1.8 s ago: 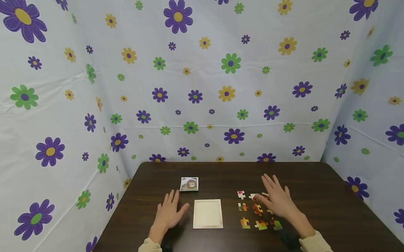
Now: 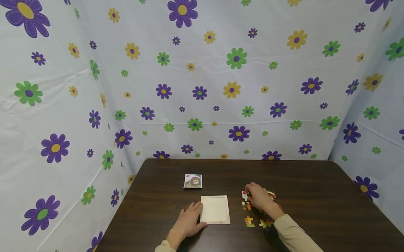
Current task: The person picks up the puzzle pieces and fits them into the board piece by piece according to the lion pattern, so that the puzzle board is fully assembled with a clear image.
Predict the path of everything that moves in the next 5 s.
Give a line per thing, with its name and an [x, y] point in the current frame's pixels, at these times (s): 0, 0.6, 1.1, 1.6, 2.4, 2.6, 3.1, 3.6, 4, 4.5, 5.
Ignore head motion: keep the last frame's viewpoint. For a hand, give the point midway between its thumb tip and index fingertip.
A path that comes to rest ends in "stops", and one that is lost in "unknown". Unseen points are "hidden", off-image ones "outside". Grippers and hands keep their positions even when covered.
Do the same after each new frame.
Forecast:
white puzzle piece with pink mark: [244, 195] [241, 193] [235, 193] [220, 194] [207, 200] stops
right hand: [247, 198] [243, 193] [237, 191] [221, 193] [208, 200] [209, 200] [209, 201] stops

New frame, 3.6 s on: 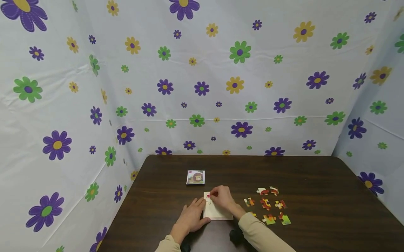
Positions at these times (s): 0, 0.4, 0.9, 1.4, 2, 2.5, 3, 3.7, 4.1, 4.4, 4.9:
white puzzle piece with brown mane edge: [262, 191] [262, 191] [262, 191] [262, 191] [262, 191] [262, 191] [262, 191] [262, 191] [263, 190] [263, 189] [258, 183]
right hand: [211, 198] [210, 201] [211, 200] [212, 200] [212, 200] [227, 187] [256, 190] [264, 195] [265, 194] [265, 192] [261, 184]

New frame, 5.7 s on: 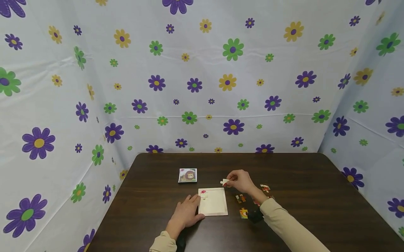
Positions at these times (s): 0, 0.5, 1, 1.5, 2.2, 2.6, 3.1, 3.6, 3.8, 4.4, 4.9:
white puzzle piece with brown mane edge: [226, 182] [216, 189] [211, 193] stops
right hand: [228, 183] [217, 189] [212, 192] [211, 193] [211, 195] [211, 195] [212, 196] [211, 196] [211, 196] [214, 193] [240, 185]

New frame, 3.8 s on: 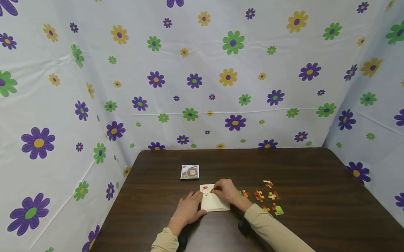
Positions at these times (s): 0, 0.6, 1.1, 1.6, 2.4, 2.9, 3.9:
puzzle piece with dark corner and reddish mane: [268, 183] [268, 183] [268, 183] [268, 183] [268, 183] [269, 182] [234, 178]
right hand: [213, 192] [216, 190] [243, 181] [265, 184] [269, 185] [270, 185] [236, 177]

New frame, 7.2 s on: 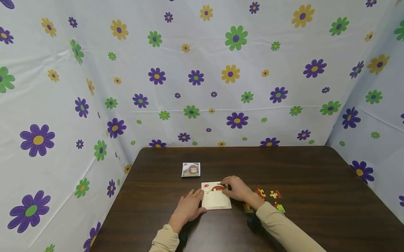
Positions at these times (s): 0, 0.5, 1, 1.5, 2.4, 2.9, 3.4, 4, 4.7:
white, green and orange puzzle piece: [244, 193] [244, 193] [244, 193] [244, 193] [245, 193] [245, 193] [245, 192] [243, 190] [234, 184]
right hand: [221, 190] [221, 190] [221, 189] [238, 180] [245, 195] [247, 196] [247, 195] [245, 191] [236, 187]

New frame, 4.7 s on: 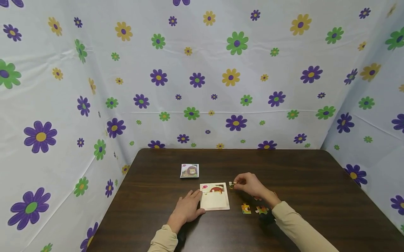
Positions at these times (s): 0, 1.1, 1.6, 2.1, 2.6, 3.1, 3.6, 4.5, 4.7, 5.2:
white, green and orange puzzle piece: [233, 185] [211, 197] [207, 196] stops
right hand: [235, 188] [212, 197] [208, 197] [208, 197] [209, 197] [208, 199] stops

